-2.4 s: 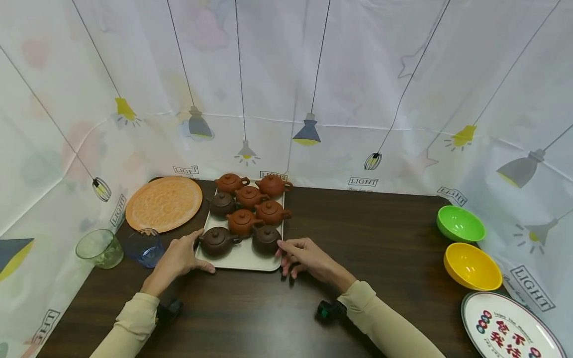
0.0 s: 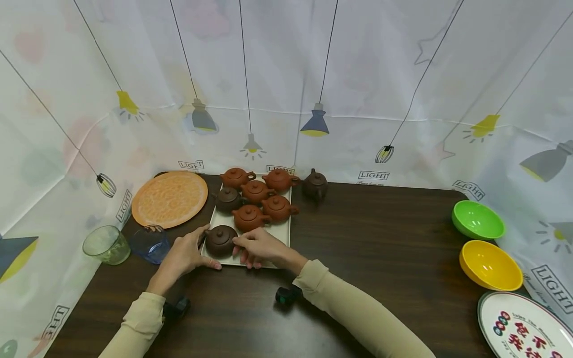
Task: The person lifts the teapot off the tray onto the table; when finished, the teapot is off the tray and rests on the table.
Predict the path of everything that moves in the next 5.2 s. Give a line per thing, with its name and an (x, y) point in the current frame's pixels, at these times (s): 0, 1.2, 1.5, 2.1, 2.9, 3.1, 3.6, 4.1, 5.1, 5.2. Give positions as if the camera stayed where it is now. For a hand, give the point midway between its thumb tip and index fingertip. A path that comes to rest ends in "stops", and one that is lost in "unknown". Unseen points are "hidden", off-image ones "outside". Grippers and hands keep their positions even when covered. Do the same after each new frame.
dark brown clay teapot: (221, 240) (343, 187) stops
red clay teapot: (248, 218) (248, 218) (248, 218) (248, 218) (248, 220) (248, 220) (252, 214) (339, 179) (371, 190) (371, 190)
right hand: (245, 246) (352, 195) (349, 194) (360, 191) (271, 227) (269, 228) (278, 225) (355, 193) (381, 197) (384, 197)

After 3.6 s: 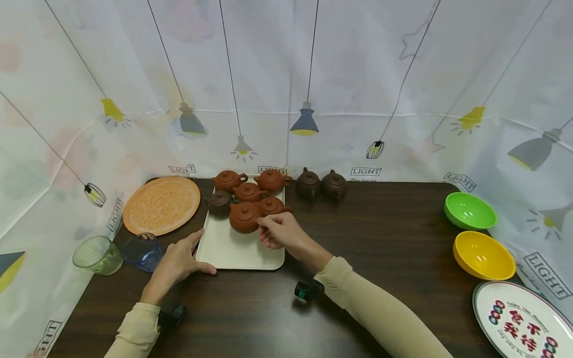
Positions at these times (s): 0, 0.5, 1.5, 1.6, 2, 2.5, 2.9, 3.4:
red clay teapot: (244, 217) (330, 177) (363, 187) stops
red clay teapot: (271, 206) (271, 206) (271, 206) (271, 206) (271, 206) (269, 210) (269, 211) (304, 186)
right hand: (270, 226) (346, 190) (374, 194) (377, 193) (335, 196) (294, 209) (293, 215) (330, 193)

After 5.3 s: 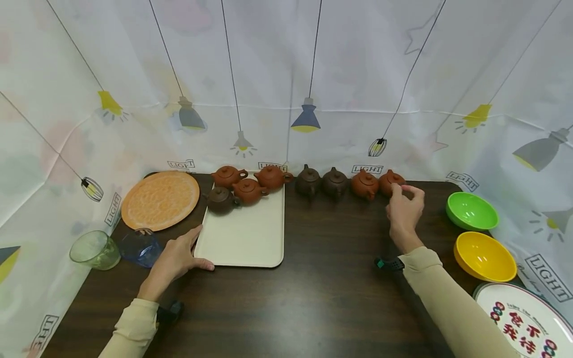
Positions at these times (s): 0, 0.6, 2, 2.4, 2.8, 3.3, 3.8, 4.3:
dark brown clay teapot: (220, 200) (220, 200) (240, 205) (348, 179) (429, 172) (421, 183) stops
right hand: (399, 184) (256, 207) (267, 214) (368, 192) (435, 182) (426, 191) (429, 190) (374, 179)

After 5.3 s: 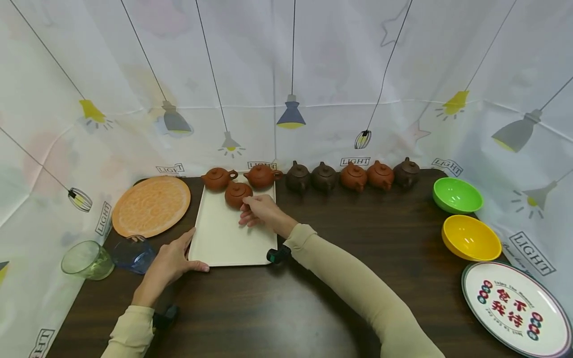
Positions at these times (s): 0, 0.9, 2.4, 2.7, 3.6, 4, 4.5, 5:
red clay teapot: (238, 195) (289, 199) (289, 205) stops
red clay teapot: (261, 177) (261, 177) (260, 177) (260, 178) (280, 176) (321, 195) (326, 207) (328, 205)
right hand: (254, 203) (307, 208) (284, 172) (284, 176) (307, 177) (346, 198) (351, 209) (345, 194)

